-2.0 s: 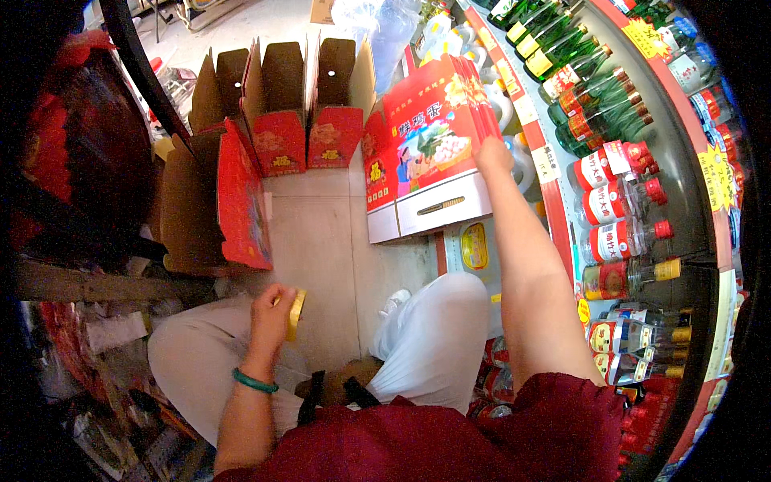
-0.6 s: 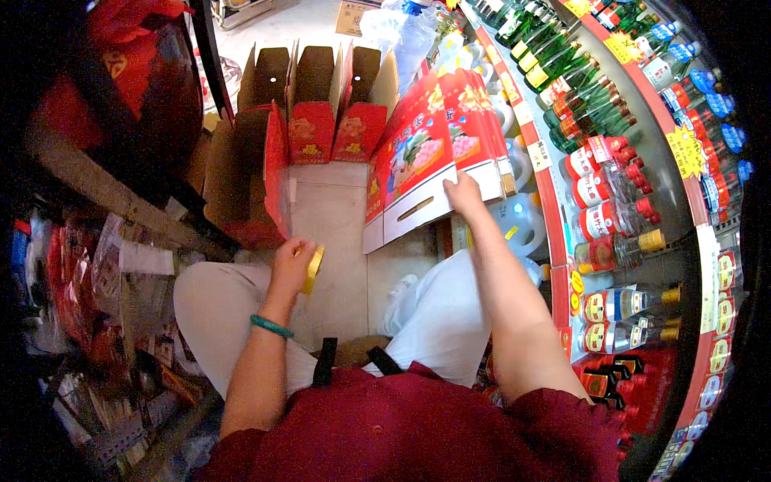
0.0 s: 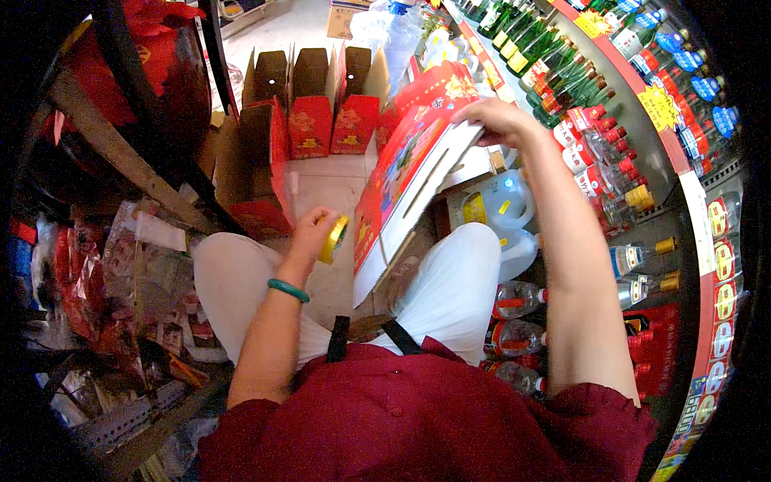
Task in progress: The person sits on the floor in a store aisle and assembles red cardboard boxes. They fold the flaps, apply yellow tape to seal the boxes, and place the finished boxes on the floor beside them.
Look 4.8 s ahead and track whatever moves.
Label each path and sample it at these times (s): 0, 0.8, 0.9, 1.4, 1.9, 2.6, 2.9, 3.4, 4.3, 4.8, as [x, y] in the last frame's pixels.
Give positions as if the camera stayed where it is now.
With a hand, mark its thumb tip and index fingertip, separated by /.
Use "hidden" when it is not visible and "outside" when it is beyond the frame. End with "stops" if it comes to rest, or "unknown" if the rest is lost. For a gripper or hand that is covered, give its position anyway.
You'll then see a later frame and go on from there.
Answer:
yellow tape roll: [333, 239] [347, 241] [348, 240] [347, 244] [336, 214] [346, 212] [340, 210] [333, 195] [323, 240] [330, 240]
red and white cardboard gift box: [407, 193] [367, 225] [368, 225] [367, 220] [407, 202] [368, 180] [368, 183] [378, 205] [398, 220] [397, 219]
left hand: [336, 213]/[338, 219] [349, 216]/[349, 220] [349, 219]/[348, 221] [347, 219]/[345, 223] [343, 200]/[341, 192] [373, 225]/[347, 201] [369, 216]/[346, 198] [356, 198]/[340, 190] [342, 244]/[328, 234] [347, 248]/[333, 238]
right hand: [458, 113]/[457, 116] [347, 297]/[357, 244] [348, 294]/[359, 243] [353, 302]/[365, 274] [475, 132]/[458, 124] [406, 76]/[398, 86] [363, 236]/[371, 196] [406, 230]/[411, 223] [443, 182]/[440, 143] [433, 156]/[428, 131]

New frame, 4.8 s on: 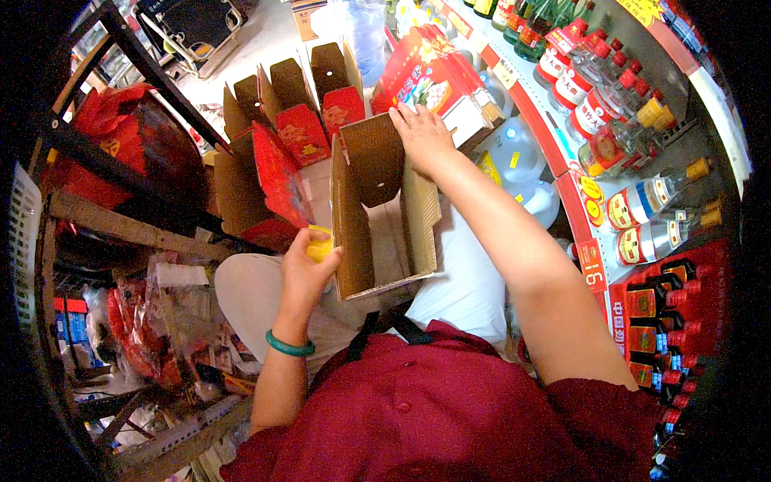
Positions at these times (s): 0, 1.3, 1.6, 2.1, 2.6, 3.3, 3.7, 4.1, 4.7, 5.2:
yellow tape roll: [319, 245] [320, 243] [320, 240] [322, 239] [328, 241] [310, 240] [315, 240] [348, 245] [347, 247] [343, 254]
red and white cardboard gift box: [383, 207] [383, 233] [382, 232] [387, 233] [385, 232] [371, 228] [373, 227] [388, 227] stops
left hand: [337, 249]/[322, 242] [339, 244]/[325, 237] [340, 241]/[327, 234] [342, 244]/[328, 234] [346, 244]/[330, 235] [331, 242]/[316, 237] [337, 245]/[322, 238] [371, 253]/[354, 240] [380, 258]/[364, 242] [388, 262]/[373, 247]
right hand: [407, 131]/[394, 108] [390, 231]/[397, 213] [395, 304]/[379, 258] [401, 222]/[389, 201] [394, 242]/[392, 230] [406, 226]/[407, 197] [369, 234]/[371, 200] [380, 234]/[381, 204] [391, 232]/[386, 212] [390, 217]/[402, 195]

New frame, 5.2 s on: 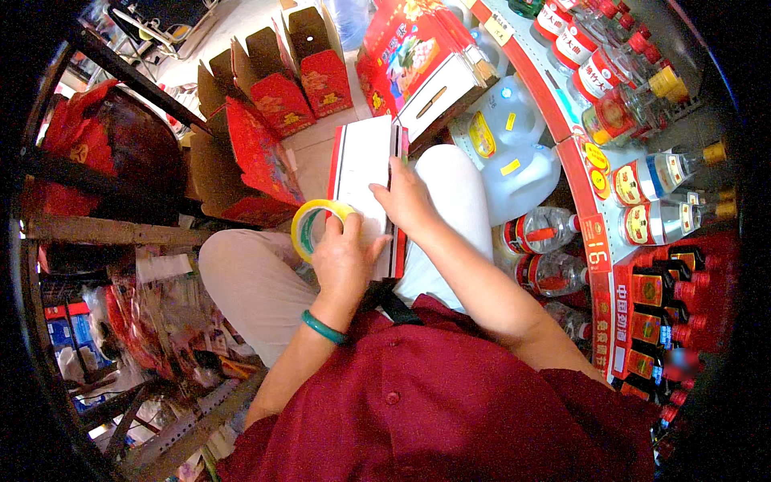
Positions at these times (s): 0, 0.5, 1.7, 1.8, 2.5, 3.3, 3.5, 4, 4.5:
yellow tape roll: [323, 230] [300, 223] [310, 214] [309, 213] [313, 214] [316, 220] [320, 220] [321, 206] [318, 220]
left hand: [372, 237]/[354, 221] [342, 215]/[316, 215] [335, 218]/[312, 209] [335, 219]/[312, 209] [344, 220]/[319, 208] [328, 206]/[325, 198] [333, 210]/[331, 204] [346, 213]/[341, 203] [345, 218]/[333, 196]
right hand: [373, 186]/[386, 161] [378, 192]/[385, 155] [366, 198]/[393, 190] [366, 199]/[393, 191] [377, 220]/[388, 169] [374, 222]/[373, 191] [352, 206]/[349, 183] [351, 203]/[363, 195] [349, 201]/[354, 197]

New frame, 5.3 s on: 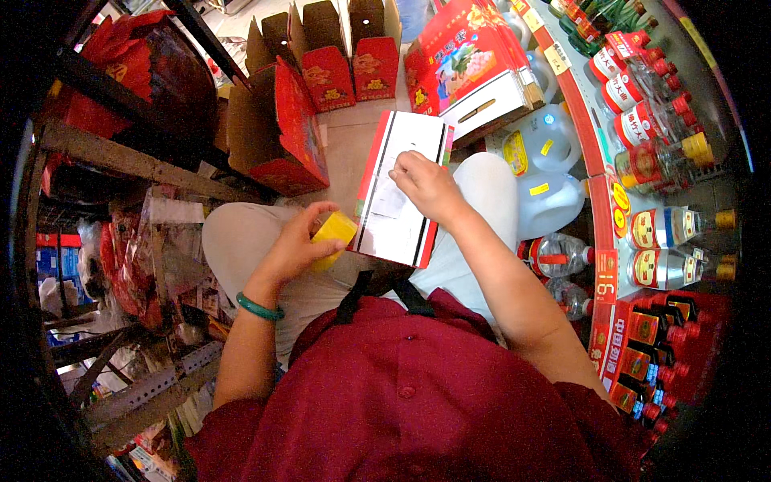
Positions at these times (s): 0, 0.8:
yellow tape roll: [331, 239] [337, 273]
left hand: [341, 239]/[338, 208] [346, 253]/[327, 240]

